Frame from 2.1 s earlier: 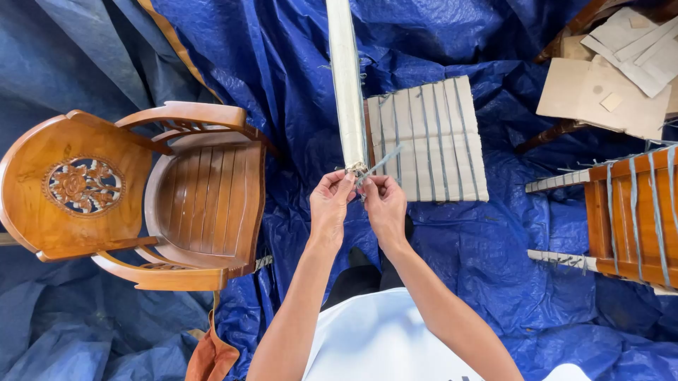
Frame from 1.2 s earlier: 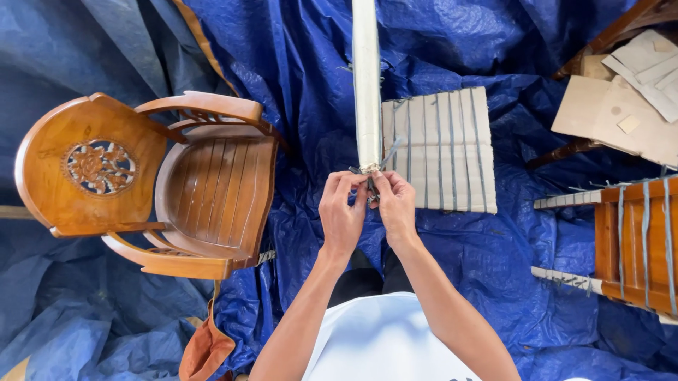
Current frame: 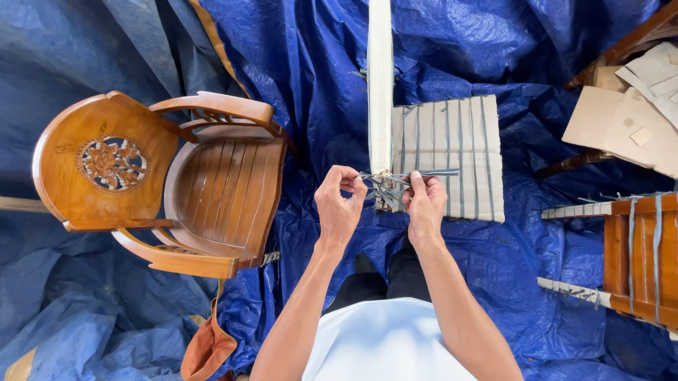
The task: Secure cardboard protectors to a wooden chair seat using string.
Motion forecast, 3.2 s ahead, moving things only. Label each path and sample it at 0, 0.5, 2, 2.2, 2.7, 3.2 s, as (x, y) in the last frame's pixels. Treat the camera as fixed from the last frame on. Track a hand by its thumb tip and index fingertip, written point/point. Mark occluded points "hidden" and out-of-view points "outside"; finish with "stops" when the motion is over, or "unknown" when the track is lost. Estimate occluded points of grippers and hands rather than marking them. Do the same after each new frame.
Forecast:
blue-grey raffia tie: (390, 181) (397, 184) (374, 168) stops
left hand: (361, 179)/(355, 175) (363, 180)/(360, 178) (323, 309)/(322, 314) (332, 295)/(326, 301) (374, 277)/(365, 283) (422, 256)/(410, 263)
right hand: (415, 171)/(409, 180) (431, 178)/(425, 185) (447, 304)/(445, 305) (458, 302)/(454, 303) (506, 300)/(500, 299) (573, 286)/(568, 286)

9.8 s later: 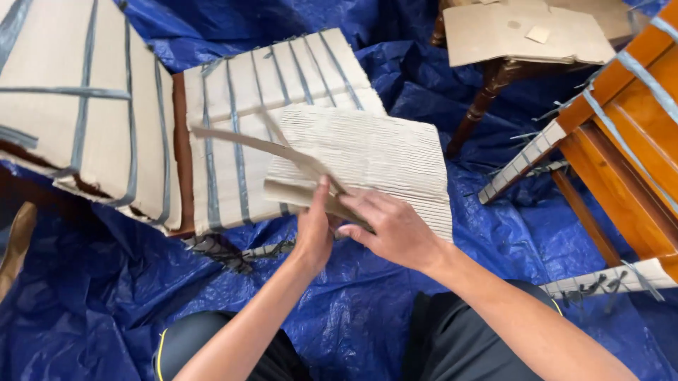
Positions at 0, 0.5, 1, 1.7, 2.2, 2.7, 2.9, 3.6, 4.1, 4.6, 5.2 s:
corrugated cardboard sheet: (371, 164) (341, 158) (331, 154) (335, 147) (332, 145) (332, 145) (332, 145) (334, 149) (327, 153) (324, 148) (324, 148)
bunch of narrow cardboard strips: (297, 159) (336, 162) (323, 168) (317, 177) (321, 177) (333, 184) (344, 188) (355, 185) (354, 186) (342, 201) (341, 198)
left hand: (322, 181)/(329, 177) (285, 160)/(285, 159) (270, 165)/(255, 143) (302, 168)/(278, 146) (310, 172)/(301, 157) (324, 190)/(324, 167) (329, 195)/(331, 168) (334, 220)/(332, 229) (296, 209)/(286, 233) (320, 204)/(311, 185) (305, 197)/(297, 199)
right hand: (349, 224)/(344, 196) (376, 193)/(370, 170) (362, 207)/(362, 190) (355, 209)/(350, 212) (360, 200)/(348, 198) (357, 204)/(349, 196) (356, 208)/(350, 196) (362, 202)/(357, 191) (361, 204)/(359, 192) (345, 226)/(344, 212) (347, 219)/(345, 214)

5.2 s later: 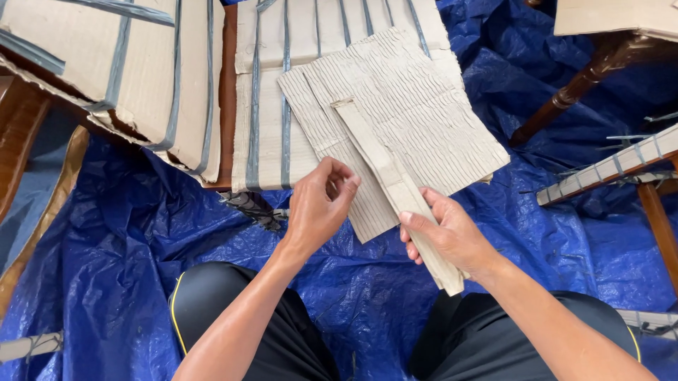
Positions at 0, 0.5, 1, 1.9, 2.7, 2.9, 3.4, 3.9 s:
corrugated cardboard sheet: (390, 127) (392, 124) (380, 134) (373, 124) (383, 142) (384, 144) (381, 158) (387, 157)
bunch of narrow cardboard strips: (398, 188) (423, 172) (474, 157) (464, 148) (461, 165) (459, 165) (436, 166) (394, 168)
left hand: (359, 180)/(349, 179) (358, 195)/(345, 204) (323, 186)/(326, 170) (316, 189)/(293, 131) (322, 184)/(315, 138) (334, 194)/(320, 142) (345, 213)/(335, 158) (357, 228)/(341, 171)
right hand: (401, 215)/(399, 207) (427, 193)/(423, 185) (465, 171)/(468, 161) (462, 166)/(466, 157) (455, 182)/(457, 172) (455, 184)/(460, 169) (433, 181)/(457, 134) (394, 191)/(412, 149)

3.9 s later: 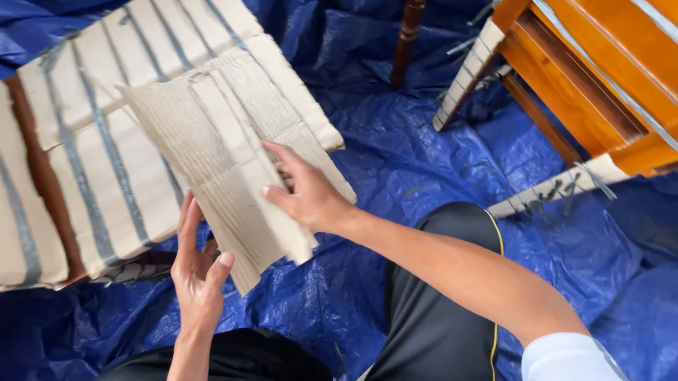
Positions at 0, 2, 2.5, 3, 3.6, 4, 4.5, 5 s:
corrugated cardboard sheet: (233, 164) hidden (128, 161) (163, 115) (141, 139) stops
bunch of narrow cardboard strips: (252, 169) hidden (83, 111) (126, 117) (135, 133) stops
thin piece of string: hidden hidden (404, 116) (296, 165) (244, 243) (248, 235) (240, 222) (270, 209)
right hand: (265, 190)/(264, 142) (407, 153)/(404, 148) (404, 111)/(403, 112) (308, 195)/(312, 193) (257, 241)/(262, 232) (272, 220)/(281, 217) (283, 198)/(292, 195) (280, 204)/(289, 200)

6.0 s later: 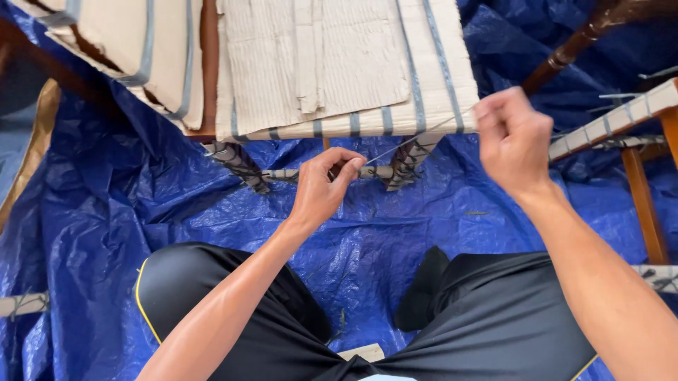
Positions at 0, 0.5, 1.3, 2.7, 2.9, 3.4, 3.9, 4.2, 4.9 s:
thin piece of string: (415, 138) (398, 168) hidden (431, 175) (436, 178) (436, 180) (434, 181) (438, 178) (433, 167)
left hand: (360, 159)/(362, 160) (393, 175)/(395, 163) (388, 146)/(393, 132) (409, 175)/(408, 175) (420, 185)/(417, 184) (430, 199)/(430, 197) (436, 205)/(436, 201) (444, 196)/(445, 193) (431, 176)/(428, 171)
right hand: (481, 103)/(487, 112) (511, 137)/(513, 139) (449, 144)/(447, 134) (453, 180)/(456, 178) (452, 185)/(455, 180) (444, 177)/(441, 168) (438, 170)/(435, 162) (437, 180)/(428, 165) (441, 172)/(433, 164)

